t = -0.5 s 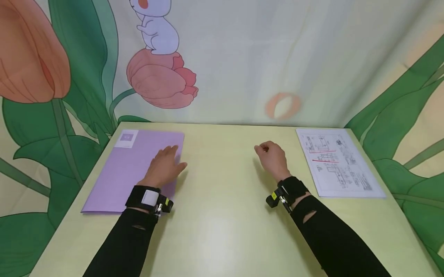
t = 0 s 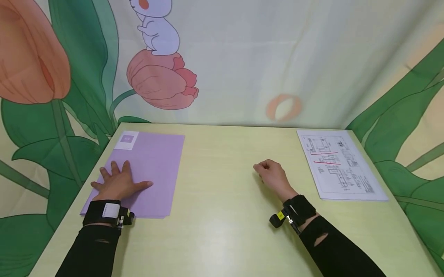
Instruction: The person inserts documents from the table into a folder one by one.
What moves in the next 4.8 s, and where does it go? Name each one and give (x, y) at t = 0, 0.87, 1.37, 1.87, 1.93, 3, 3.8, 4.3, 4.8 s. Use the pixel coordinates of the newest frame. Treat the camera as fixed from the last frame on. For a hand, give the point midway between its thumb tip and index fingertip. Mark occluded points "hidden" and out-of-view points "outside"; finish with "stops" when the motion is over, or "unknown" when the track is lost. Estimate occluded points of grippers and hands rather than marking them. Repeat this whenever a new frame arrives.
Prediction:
purple folder with metal clip: (137, 172) (212, 189) (237, 187) (241, 177) (241, 178) (253, 175) (224, 185) (219, 180) (209, 180)
left hand: (142, 171) (207, 188) (220, 214) (211, 204) (210, 203) (224, 204) (227, 137) (208, 134) (170, 136)
right hand: (254, 165) (259, 172) (273, 175) (274, 177) (271, 180) (274, 166) (224, 148) (235, 167) (256, 181)

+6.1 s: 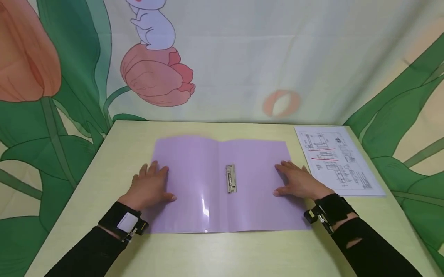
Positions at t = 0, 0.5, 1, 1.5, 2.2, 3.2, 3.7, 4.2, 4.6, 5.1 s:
left hand: (173, 181) (208, 186) (218, 184) (220, 183) unknown
right hand: (273, 178) (270, 179) (267, 182) (236, 184) (229, 189) (224, 173) (223, 162) (228, 160) (245, 160) (311, 161)

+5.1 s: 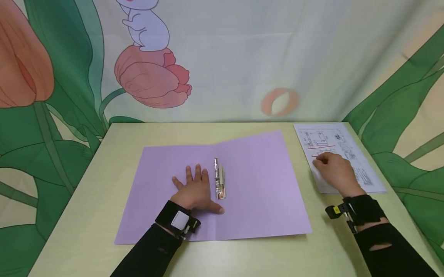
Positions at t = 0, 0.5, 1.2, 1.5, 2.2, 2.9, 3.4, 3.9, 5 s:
technical drawing sheet with two red lines: (336, 157) (336, 157) (331, 160) (332, 159) (346, 146) (247, 164) (257, 175) (257, 180) (254, 183)
right hand: (311, 159) (360, 178) (358, 178) (364, 178) (379, 163) (274, 183) (286, 194) (287, 199) (284, 195)

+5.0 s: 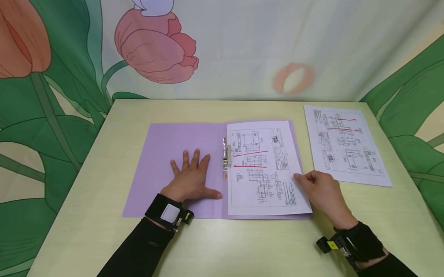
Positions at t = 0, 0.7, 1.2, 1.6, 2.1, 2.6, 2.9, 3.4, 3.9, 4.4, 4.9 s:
technical drawing sheet with one long and one short red line: (345, 145) (345, 145) (345, 145) (345, 145) (345, 145) (345, 145) (346, 145) (350, 144) (365, 123) (315, 124) (271, 159)
right hand: (294, 179) (300, 177) (303, 174) (298, 181) (298, 181) (369, 153) (362, 161) (374, 154) (394, 136) (336, 149) (297, 170)

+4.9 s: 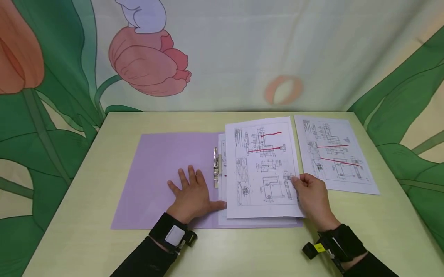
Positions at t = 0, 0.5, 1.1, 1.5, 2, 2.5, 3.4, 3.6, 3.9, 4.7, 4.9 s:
technical drawing sheet with one long and one short red line: (263, 167) (263, 169) (257, 170) (255, 172) stops
right hand: (289, 177) (288, 178) (283, 177) (281, 179) (281, 179) (281, 179) (287, 172) (289, 174) (289, 177) (323, 157) (351, 150)

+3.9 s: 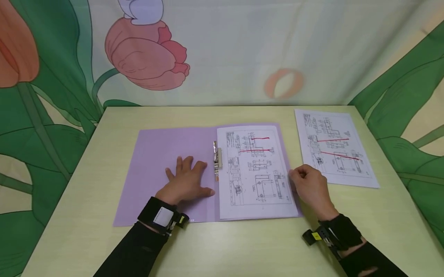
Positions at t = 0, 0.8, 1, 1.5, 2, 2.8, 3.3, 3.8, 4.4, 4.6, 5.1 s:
technical drawing sheet with two diverging red lines: (334, 147) (334, 147) (334, 147) (335, 148) (335, 148) (338, 146) (348, 148) (312, 153) (267, 161) (265, 166) (258, 170)
right hand: (289, 172) (324, 152) (351, 145) (351, 162) (360, 155) (368, 146) (371, 147) unknown

